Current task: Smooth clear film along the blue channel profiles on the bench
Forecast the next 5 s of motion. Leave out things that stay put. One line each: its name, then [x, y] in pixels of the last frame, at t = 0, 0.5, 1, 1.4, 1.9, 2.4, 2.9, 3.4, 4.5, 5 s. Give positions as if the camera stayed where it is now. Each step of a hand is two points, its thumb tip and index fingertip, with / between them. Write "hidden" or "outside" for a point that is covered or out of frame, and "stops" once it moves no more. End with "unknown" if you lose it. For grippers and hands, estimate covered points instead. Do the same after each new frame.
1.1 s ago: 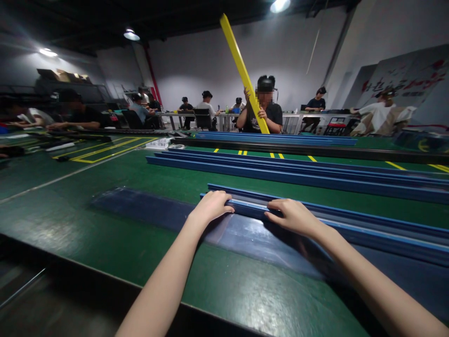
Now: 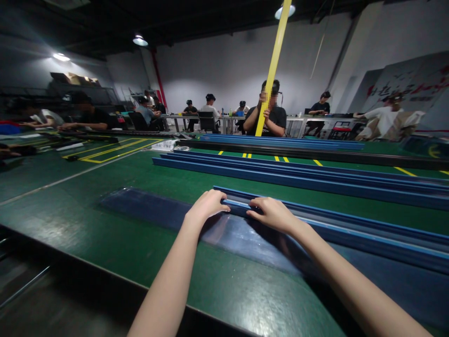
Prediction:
blue channel profile lined with film: [330, 221] [329, 222] [328, 221] [335, 222] [337, 225] [319, 218] [301, 214] [288, 209] [287, 205] [287, 204]
left hand: [229, 209]/[226, 210] [225, 208]/[225, 209] [226, 210]/[225, 206] [254, 215]/[251, 207] [285, 223]/[277, 216] [258, 209]/[251, 207] [232, 199]/[228, 200] [240, 199]/[238, 194] [236, 192]/[235, 194] [290, 208]/[281, 204]
right hand: [248, 212]/[250, 212] [237, 209]/[242, 211] [238, 208]/[243, 210] [281, 219]/[282, 219] [308, 225]/[313, 228] [280, 216]/[284, 217] [317, 222]/[314, 219] [319, 214]/[321, 218] [361, 219]/[359, 221] [337, 214]/[335, 217]

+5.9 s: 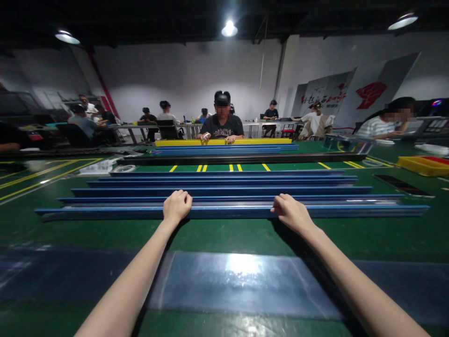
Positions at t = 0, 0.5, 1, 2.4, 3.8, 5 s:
blue channel profile: [230, 190] [230, 190] [233, 186] [232, 191] [224, 226] [168, 228]
left hand: [189, 195]/[188, 203] [191, 191]/[189, 197] [214, 177]/[215, 177] [200, 189]/[200, 189] [185, 225]/[185, 227] [228, 235]/[231, 227]
right hand: [276, 207]/[277, 209] [267, 203]/[271, 204] [254, 177]/[254, 177] [267, 190]/[269, 191] [253, 229]/[254, 229] [242, 231]/[246, 232]

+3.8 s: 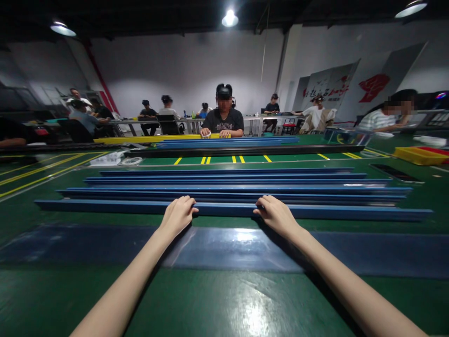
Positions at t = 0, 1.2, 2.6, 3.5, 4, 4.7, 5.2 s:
blue channel profile: [230, 208] [180, 208] [137, 207] [139, 210] stops
left hand: [194, 207]/[195, 208] [234, 214]/[236, 208] [245, 213]/[242, 210] [264, 235]/[256, 230] [262, 236]/[253, 230] [259, 234]/[252, 229] [259, 231]/[253, 230]
right hand: [257, 209]/[257, 209] [247, 211]/[250, 212] [272, 212]/[276, 215] [271, 217]/[274, 217] stops

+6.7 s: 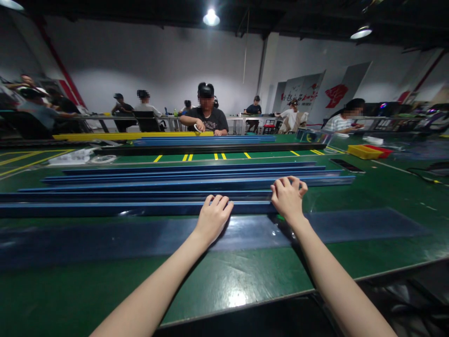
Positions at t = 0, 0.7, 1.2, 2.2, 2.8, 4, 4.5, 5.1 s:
left hand: [230, 208]/[233, 205] [235, 213]/[236, 202] [230, 210]/[234, 200] [216, 198]/[211, 195] [222, 201]/[219, 204] [218, 198]/[212, 199] [232, 211]/[232, 202] [220, 198]/[211, 202]
right hand: [274, 186]/[273, 188] [284, 188]/[281, 186] [253, 197]/[253, 194] [266, 193]/[265, 195] [247, 202]/[244, 197] [255, 195]/[259, 201] [244, 204]/[242, 202] [256, 194]/[259, 201]

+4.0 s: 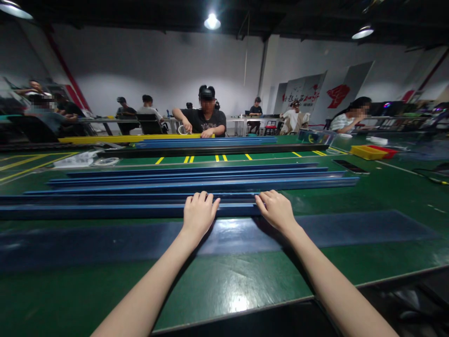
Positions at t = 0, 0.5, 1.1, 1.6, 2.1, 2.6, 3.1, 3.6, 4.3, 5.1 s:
left hand: [219, 200]/[213, 201] [233, 214]/[233, 204] [221, 200]/[212, 204] [234, 214]/[233, 203] [223, 201]/[214, 206] [231, 211]/[230, 200] [229, 206]/[223, 205] [224, 204]/[221, 202] [225, 204]/[219, 207] [224, 204]/[219, 207]
right hand: [256, 197]/[260, 204] [245, 206]/[243, 204] [257, 196]/[260, 203] [243, 210]/[241, 203] [257, 196]/[258, 200] [247, 207]/[246, 199] [252, 200]/[250, 198] [254, 199]/[255, 203] [251, 201]/[249, 200] [277, 188]/[272, 191]

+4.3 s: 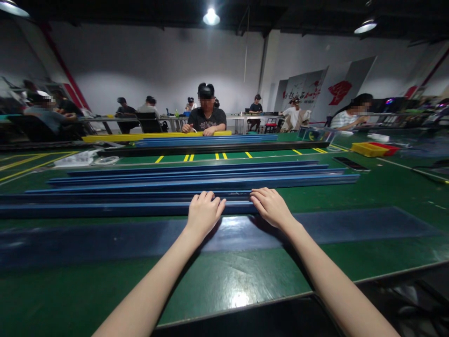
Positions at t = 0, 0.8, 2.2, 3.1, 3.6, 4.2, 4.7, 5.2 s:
blue channel profile: [115, 206] [121, 207] [125, 207] stops
left hand: [225, 202]/[219, 205] [224, 202]/[219, 204] [245, 208]/[243, 199] [246, 211]/[242, 204] [246, 211]/[242, 206] [247, 211]/[241, 210] stops
right hand: [251, 199]/[249, 198] [278, 186]/[272, 189] [275, 187]/[274, 193] [274, 193]/[275, 195] [275, 195]/[277, 197] [276, 200]/[276, 202] stops

